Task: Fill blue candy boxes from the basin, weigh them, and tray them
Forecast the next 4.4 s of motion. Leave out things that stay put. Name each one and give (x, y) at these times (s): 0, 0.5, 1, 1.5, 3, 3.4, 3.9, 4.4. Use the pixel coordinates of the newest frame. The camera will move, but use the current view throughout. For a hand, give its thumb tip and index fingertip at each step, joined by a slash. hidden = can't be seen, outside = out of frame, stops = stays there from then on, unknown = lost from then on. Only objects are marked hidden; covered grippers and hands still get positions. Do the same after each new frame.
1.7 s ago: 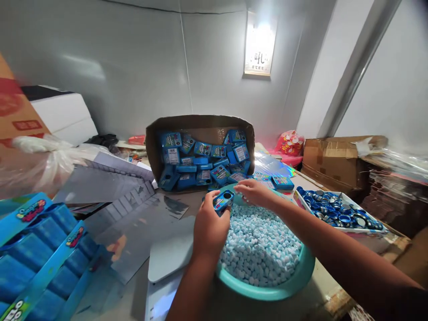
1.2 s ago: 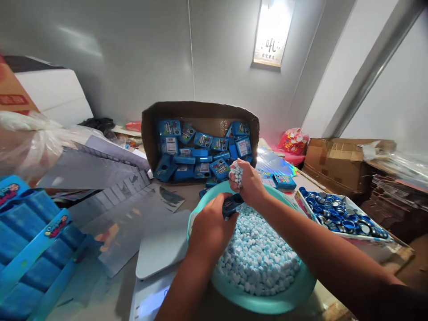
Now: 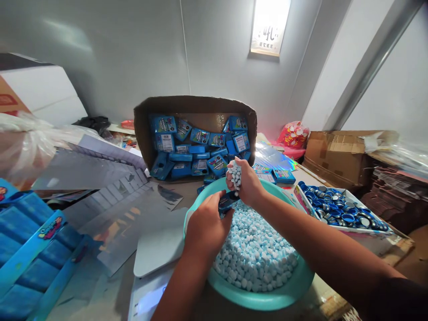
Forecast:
right hand: (234, 159)/(230, 166) (234, 158)/(231, 167) (234, 158)/(232, 168) (236, 161)/(233, 169) (232, 162)/(230, 174) (232, 160)/(228, 174) (221, 166)/(223, 187) (222, 168)/(221, 185)

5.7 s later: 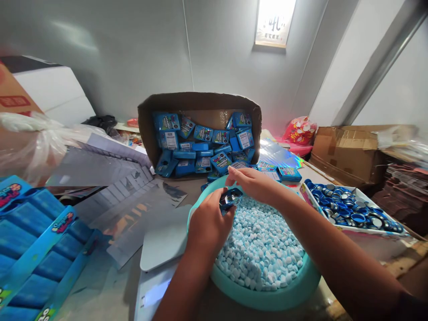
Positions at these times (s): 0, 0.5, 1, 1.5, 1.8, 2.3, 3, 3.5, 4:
blue candy box: (229, 199) (229, 199) (222, 196) (153, 205) (161, 229) (161, 232) (161, 232) (172, 206) (181, 212)
left hand: (231, 206)/(227, 191) (231, 205)/(227, 190) (227, 201)/(218, 185) (164, 202)/(144, 178) (162, 231)/(158, 205) (102, 214)/(129, 203) (124, 217)/(130, 203) (171, 216)/(176, 197) (176, 223)/(197, 212)
right hand: (226, 167)/(226, 188) (226, 173)/(213, 193) (228, 169)/(220, 179) (234, 225)/(232, 213) (236, 215)/(234, 215) (239, 204)/(237, 208) (239, 206)/(239, 211) (205, 192)/(211, 204) (217, 213)/(212, 216)

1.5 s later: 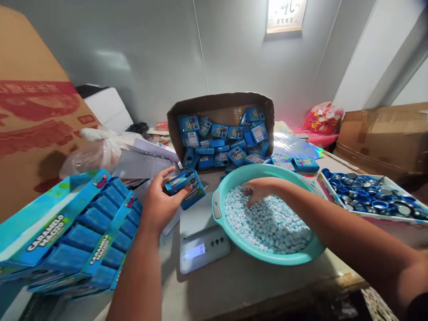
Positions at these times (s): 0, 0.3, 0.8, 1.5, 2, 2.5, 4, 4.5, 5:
blue candy box: (185, 188) (191, 208) (191, 210) (191, 210) (198, 190) (205, 194) (190, 205) stops
left hand: (193, 185)/(177, 168) (193, 207)/(187, 190) (153, 193)/(166, 189) (166, 196)/(168, 188) (199, 196)/(202, 183) (202, 202)/(218, 194) (188, 222)/(188, 202) (175, 228)/(184, 210) unknown
right hand: (249, 208)/(247, 198) (251, 200)/(249, 199) (253, 191)/(252, 194) (253, 192)/(253, 196) (223, 180)/(229, 190) (234, 197)/(230, 200) (239, 218)/(233, 211) (234, 200)/(227, 196) (238, 210)/(234, 205)

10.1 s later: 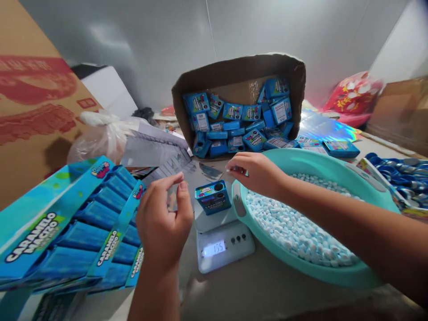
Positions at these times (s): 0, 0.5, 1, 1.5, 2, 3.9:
blue candy box: (213, 197) (213, 197) (218, 196) (30, 106) (38, 134) hidden
left hand: (184, 187)/(183, 177) (182, 182)/(180, 175) (221, 187)/(211, 172) (115, 124)/(92, 116) (79, 136)/(71, 139) unknown
right hand: (231, 170)/(228, 174) (236, 170)/(230, 174) (265, 197)/(262, 192) (260, 198)/(261, 195) (263, 198)/(268, 192) (294, 208)/(272, 100)

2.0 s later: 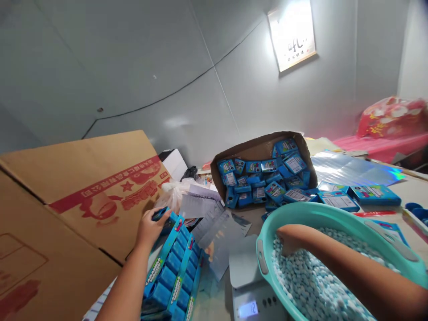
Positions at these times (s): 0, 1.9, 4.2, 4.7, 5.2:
blue candy box: hidden (273, 225) (284, 229) (281, 232) (270, 227)
handful of blue and white candies: hidden hidden hidden (310, 266) (305, 243)
right hand: (288, 255)/(290, 249) (281, 271)/(263, 195) unknown

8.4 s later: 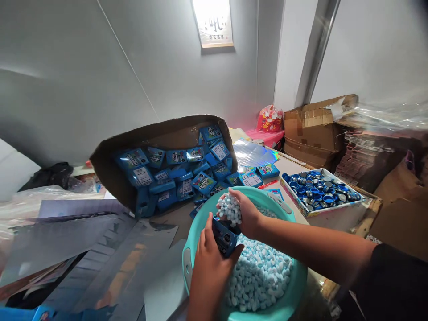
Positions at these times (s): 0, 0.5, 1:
handful of blue and white candies: (229, 209) (223, 218) (226, 217)
right hand: (228, 190)/(223, 196) (218, 193)/(217, 207) (222, 191)/(220, 205)

